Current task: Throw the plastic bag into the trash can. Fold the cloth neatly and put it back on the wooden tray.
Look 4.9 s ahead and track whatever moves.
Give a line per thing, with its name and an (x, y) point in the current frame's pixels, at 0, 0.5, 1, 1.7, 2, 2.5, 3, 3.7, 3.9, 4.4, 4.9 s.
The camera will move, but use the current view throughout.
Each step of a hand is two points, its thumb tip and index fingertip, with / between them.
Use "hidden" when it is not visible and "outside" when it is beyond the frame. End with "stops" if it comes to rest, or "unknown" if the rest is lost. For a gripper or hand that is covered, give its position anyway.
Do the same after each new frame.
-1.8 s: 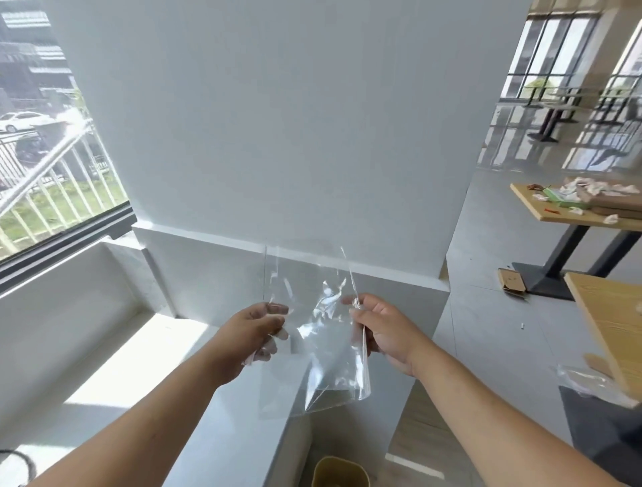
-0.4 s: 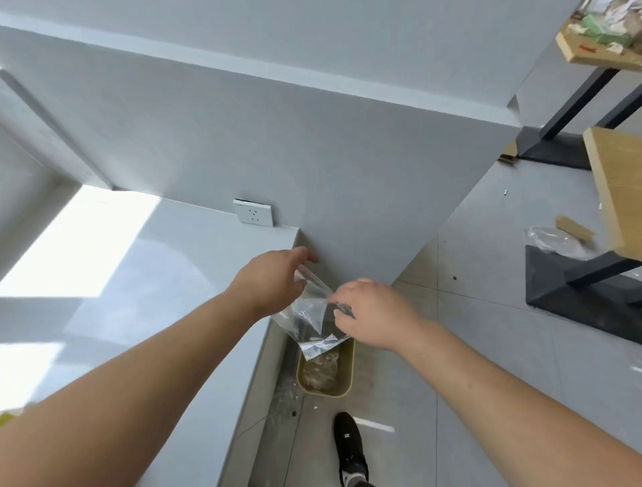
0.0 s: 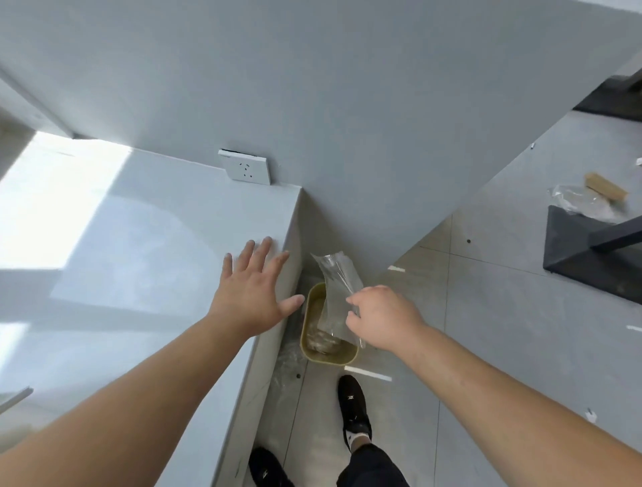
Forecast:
clear plastic bag: (339, 296) (322, 309) (320, 314) (324, 313) (320, 327) (320, 327) hidden hidden hidden hidden hidden
left hand: (302, 293)/(285, 248) (294, 294)/(283, 269) (295, 294)/(281, 271) (295, 292)/(280, 269) (294, 296)/(283, 264) (277, 255)/(252, 196) (170, 141)/(87, 18) unknown
right hand: (352, 310)/(349, 302) (328, 322)/(330, 318) (325, 326)/(328, 328) (325, 321)/(329, 313) (316, 307)/(328, 278) (293, 260)/(308, 205) (214, 148)/(229, 48) unknown

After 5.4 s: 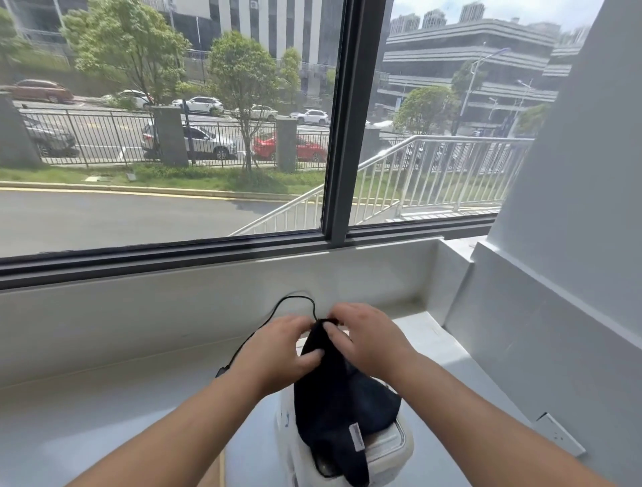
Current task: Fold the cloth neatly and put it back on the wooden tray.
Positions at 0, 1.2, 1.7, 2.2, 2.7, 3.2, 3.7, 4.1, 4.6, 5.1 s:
dark navy cloth: (339, 400) (284, 350) (174, 394) (52, 375) outside (2, 368) (78, 405) (123, 390) (111, 369) (83, 385)
left hand: (322, 350)/(316, 340) (242, 285)/(233, 288) (83, 306)/(94, 310) outside/(21, 305) outside/(3, 284) outside/(3, 303) (7, 400)/(22, 342) (50, 384)/(56, 368) (37, 397)/(36, 401) (88, 395)/(96, 383)
right hand: (328, 325)/(333, 328) (332, 300)/(327, 309) (228, 306)/(226, 323) (151, 331)/(147, 317) (73, 354)/(61, 376) (54, 371)/(70, 356) (140, 367)/(134, 347) (187, 365)/(200, 325) (140, 329)/(148, 332) (82, 328)/(80, 331)

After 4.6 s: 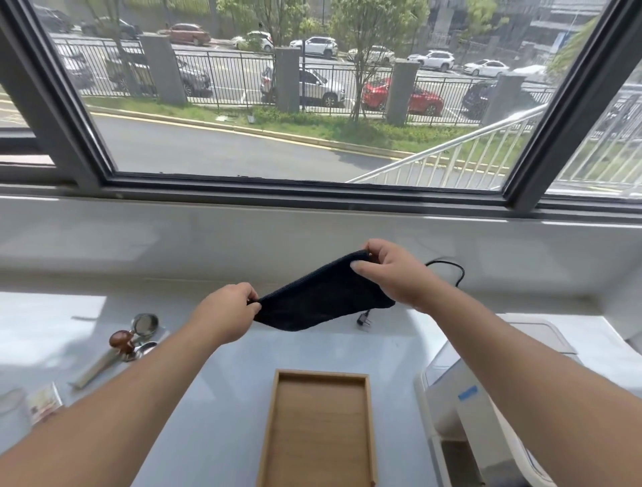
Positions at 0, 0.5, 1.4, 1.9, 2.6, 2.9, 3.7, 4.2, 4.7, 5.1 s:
dark navy cloth: (321, 295) (318, 305) (319, 304) (307, 304) (286, 320) (297, 309) (320, 297) (326, 309) (321, 350) (322, 390)
left hand: (254, 300)/(252, 303) (308, 314)/(311, 304) (313, 280)/(326, 273) (298, 277)/(310, 281) (289, 289)/(289, 292) (292, 285)/(306, 283) (291, 274)/(310, 269) (308, 310)/(290, 278) (299, 340)/(298, 312) (302, 392)/(309, 361)
right hand: (353, 265)/(359, 270) (318, 253)/(317, 255) (337, 293)/(328, 291) (330, 300)/(329, 295) (317, 316)/(312, 303) (307, 309)/(303, 288) (340, 302)/(332, 293) (348, 296)/(341, 289) (345, 342)/(351, 307) (348, 388)/(337, 364)

